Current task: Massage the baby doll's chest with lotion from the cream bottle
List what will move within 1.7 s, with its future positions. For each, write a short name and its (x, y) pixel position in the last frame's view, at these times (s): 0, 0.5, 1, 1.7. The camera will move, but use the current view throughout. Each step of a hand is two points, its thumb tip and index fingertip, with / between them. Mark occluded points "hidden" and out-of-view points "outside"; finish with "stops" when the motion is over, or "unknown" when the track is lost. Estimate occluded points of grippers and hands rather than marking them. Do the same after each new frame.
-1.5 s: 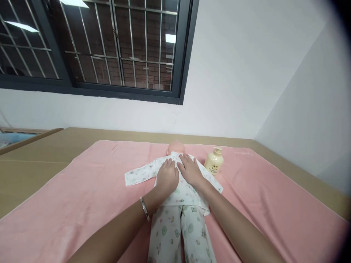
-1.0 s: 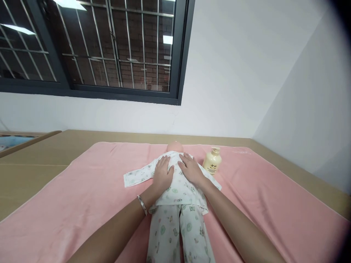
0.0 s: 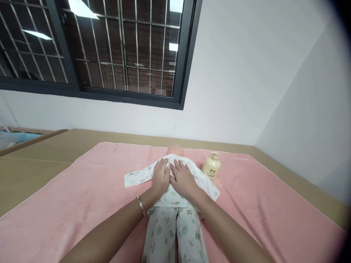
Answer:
baby doll in white patterned pajamas: (173, 194) (181, 193) (189, 193) (189, 193)
left hand: (168, 167)/(169, 159) (185, 178)/(178, 162) (197, 146)/(204, 151) (192, 156)/(196, 155)
right hand: (171, 176)/(170, 164) (209, 161)/(208, 151) (220, 157)/(215, 149) (210, 155)/(207, 149)

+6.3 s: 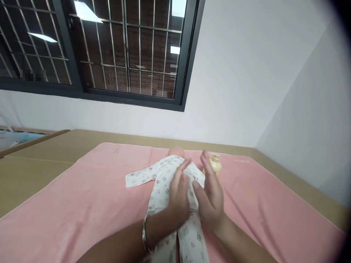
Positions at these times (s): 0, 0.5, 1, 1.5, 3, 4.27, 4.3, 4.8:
baby doll in white patterned pajamas: (171, 195) (178, 193) stops
right hand: (196, 180)/(202, 157) (177, 169)/(174, 161) (178, 168)/(177, 160) (178, 168)/(177, 160) (179, 170)/(178, 164) (179, 170)/(177, 167) (179, 170)/(177, 166) (178, 170)/(178, 161)

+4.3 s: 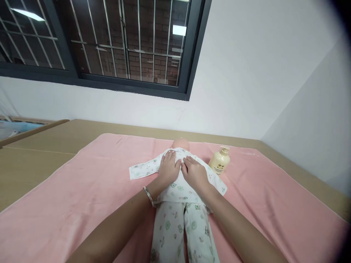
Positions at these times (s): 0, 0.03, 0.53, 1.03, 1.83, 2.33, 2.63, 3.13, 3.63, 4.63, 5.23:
left hand: (179, 160)/(176, 152) (179, 160)/(176, 152) (179, 161)/(177, 158) (178, 162)/(177, 156) (176, 161)/(175, 166) (176, 160)/(175, 153) (177, 161)/(179, 156) (177, 160)/(177, 152) (179, 161)/(179, 163) (177, 161)/(177, 154) (177, 161)/(178, 154)
right hand: (184, 163)/(181, 160) (184, 163)/(182, 159) (183, 163)/(182, 154) (185, 163)/(182, 162) (183, 161)/(181, 155) (183, 162)/(181, 153) (183, 162)/(182, 153) (183, 165)/(182, 158) (185, 160)/(182, 153) stops

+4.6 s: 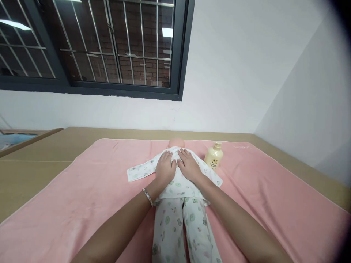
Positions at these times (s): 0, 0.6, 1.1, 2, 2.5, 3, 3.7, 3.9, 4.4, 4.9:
left hand: (173, 160)/(173, 153) (173, 160)/(173, 153) (173, 160)/(171, 154) (173, 160)/(172, 163) (173, 160)/(172, 158) (173, 160)/(176, 154) (171, 158)/(172, 151) stops
right hand: (178, 160)/(178, 151) (179, 160)/(177, 152) (178, 162)/(179, 155) (178, 160)/(176, 153) (178, 161)/(177, 162) (179, 158)/(177, 151) (179, 160)/(175, 153) (180, 160)/(177, 150) (179, 161)/(175, 154) (179, 161)/(175, 154)

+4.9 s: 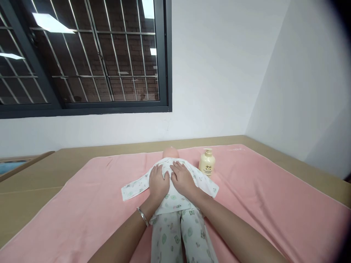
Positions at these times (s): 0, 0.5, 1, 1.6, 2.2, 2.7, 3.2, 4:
left hand: (165, 172)/(164, 165) (165, 173)/(162, 165) (165, 173)/(162, 165) (165, 173)/(163, 165) (165, 173)/(164, 169) (167, 172)/(166, 165) (183, 150)/(189, 153) (185, 146)/(194, 148)
right hand: (173, 173)/(169, 166) (172, 174)/(173, 163) (173, 174)/(174, 166) (173, 174)/(174, 165) (173, 173)/(175, 173) (184, 164)/(183, 164) (214, 155)/(208, 147) (209, 149)/(205, 152)

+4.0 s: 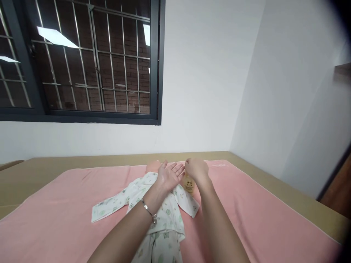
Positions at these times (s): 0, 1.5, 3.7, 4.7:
left hand: (168, 160)/(177, 162) (136, 167)/(147, 163) (151, 189)/(166, 174) (143, 207)/(159, 187)
right hand: (190, 165)/(187, 168) (180, 172)/(182, 164) (156, 195)/(150, 170) (129, 252)/(137, 194)

